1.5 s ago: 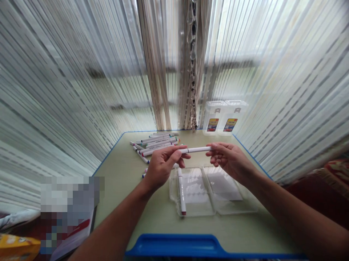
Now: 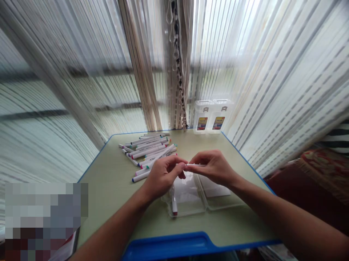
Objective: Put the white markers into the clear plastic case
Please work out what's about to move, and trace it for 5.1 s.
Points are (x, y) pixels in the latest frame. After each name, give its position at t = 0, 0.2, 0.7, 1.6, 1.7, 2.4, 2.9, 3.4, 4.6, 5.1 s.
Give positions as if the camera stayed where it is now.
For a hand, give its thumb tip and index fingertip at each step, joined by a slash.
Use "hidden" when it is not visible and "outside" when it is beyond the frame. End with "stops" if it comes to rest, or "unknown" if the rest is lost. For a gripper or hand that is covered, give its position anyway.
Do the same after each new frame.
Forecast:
white marker with dark green end: (190, 165) (188, 165) (185, 159) (182, 149) (182, 149) (185, 149) (183, 153) (188, 162) (184, 152) (186, 147)
left hand: (187, 165)/(189, 167) (187, 166)/(188, 166) (177, 156)/(178, 158) (165, 147)/(171, 148) (165, 147)/(172, 147) (171, 152)/(175, 147) (177, 156)/(174, 154) (187, 166)/(184, 165) (171, 151)/(174, 150) (170, 153)/(176, 145)
right hand: (186, 170)/(189, 168) (187, 168)/(188, 168) (189, 163)/(186, 162) (199, 147)/(191, 147) (200, 144)/(193, 145) (200, 144)/(196, 146) (195, 151)/(195, 154) (188, 166)/(190, 165) (199, 148)/(190, 146) (201, 142)/(195, 144)

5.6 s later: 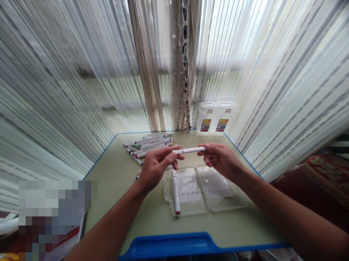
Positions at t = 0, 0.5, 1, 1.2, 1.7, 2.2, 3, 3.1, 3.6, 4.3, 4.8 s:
white marker with dark green end: (190, 150) (188, 153) (190, 159) (194, 163) (194, 161) (187, 154) (190, 150) (190, 150) (187, 154) (192, 164) (183, 152)
left hand: (177, 155)/(181, 148) (182, 156)/(180, 155) (188, 163)/(185, 162) (192, 166)/(190, 166) (187, 161)/(188, 160) (176, 153)/(178, 153) (175, 153)/(182, 147) (174, 152)/(181, 147) (181, 156)/(181, 153) (192, 166)/(192, 164) (176, 151)/(176, 149)
right hand: (204, 145)/(200, 148) (201, 150)/(196, 151) (193, 164)/(197, 161) (192, 167)/(198, 165) (192, 164)/(196, 163) (200, 153)/(193, 152) (205, 143)/(199, 147) (205, 143)/(199, 147) (200, 151)/(195, 152) (192, 168)/(192, 166) (199, 153)/(193, 149)

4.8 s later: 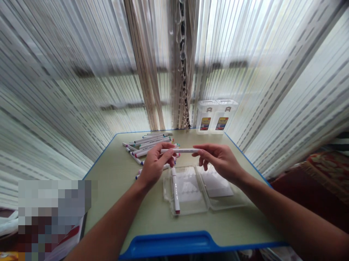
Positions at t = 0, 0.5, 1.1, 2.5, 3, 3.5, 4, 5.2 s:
white marker with dark green end: (183, 151) (185, 153) (192, 167) (186, 163) (183, 157) (185, 152) (192, 161) (194, 171)
left hand: (175, 150)/(175, 148) (174, 152)/(176, 146) (189, 188)/(192, 173) (180, 166)/(181, 157) (174, 151)/(174, 148) (177, 152)/(174, 152) (186, 165)/(188, 163) (190, 174)/(193, 170)
right hand: (198, 152)/(192, 148) (193, 161)/(190, 157) (193, 169)/(189, 165) (191, 171)/(189, 168) (192, 168)/(191, 169) (199, 154)/(197, 153) (199, 169)/(198, 160) (198, 180)/(192, 167)

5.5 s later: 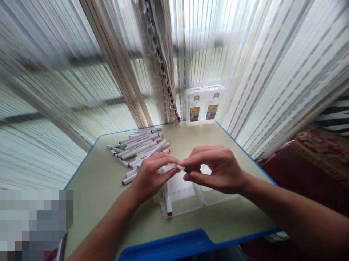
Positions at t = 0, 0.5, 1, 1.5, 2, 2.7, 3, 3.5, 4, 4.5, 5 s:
white marker with dark green end: (182, 168) (182, 159) (177, 151) (171, 152) (182, 171) (186, 162) (186, 163) (184, 162) (173, 182) (169, 189) (170, 192)
left hand: (179, 170)/(181, 167) (177, 167)/(178, 165) (168, 156)/(169, 155) (159, 149)/(160, 147) (177, 164)/(176, 149) (166, 154)/(166, 148) (169, 156)/(170, 153) (169, 158)/(169, 156) (170, 211)/(172, 204) (173, 220)/(178, 211) (173, 222)/(180, 211)
right hand: (186, 178)/(178, 166) (189, 161)/(189, 154) (188, 152)/(190, 149) (184, 155)/(184, 157) (179, 174)/(172, 161) (184, 148)/(186, 140) (183, 149)/(185, 140) (184, 148)/(186, 141) (165, 170)/(167, 156) (164, 176)/(165, 164) (169, 180)/(165, 170)

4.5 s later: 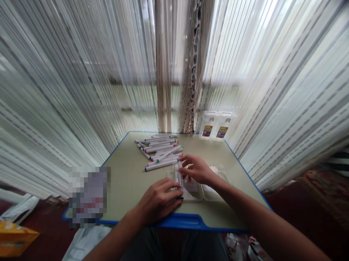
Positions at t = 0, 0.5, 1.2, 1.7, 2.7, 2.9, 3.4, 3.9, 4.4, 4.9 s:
right hand: (178, 170)/(179, 163) (180, 174)/(178, 167) (181, 177)/(179, 169) (180, 177)/(179, 168) (180, 177)/(179, 168) (180, 177)/(179, 168) (181, 177)/(180, 168) (180, 177)/(180, 169) (180, 172)/(180, 166) (181, 174)/(179, 168)

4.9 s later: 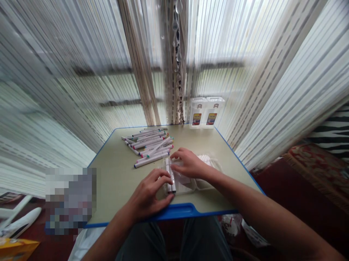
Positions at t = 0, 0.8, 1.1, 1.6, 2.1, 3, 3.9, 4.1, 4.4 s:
white marker with black band: (133, 149) (133, 149) (130, 148) (127, 146) (107, 145) (179, 151) (184, 145) (179, 148) (180, 144)
left hand: (170, 194)/(173, 187) (157, 151)/(158, 149) (144, 135)/(147, 131) (135, 150)/(125, 145) (115, 149)/(116, 147) (180, 153)/(186, 151) (173, 147)/(172, 146) (170, 145)/(174, 139) (169, 149)/(176, 142)
right hand: (172, 167)/(170, 160) (175, 158)/(174, 155) (179, 153)/(177, 153) (181, 153)/(179, 153) (181, 155)/(179, 153) (191, 138)/(189, 139) (183, 145)/(181, 154) (182, 149)/(181, 159) (186, 143)/(185, 148)

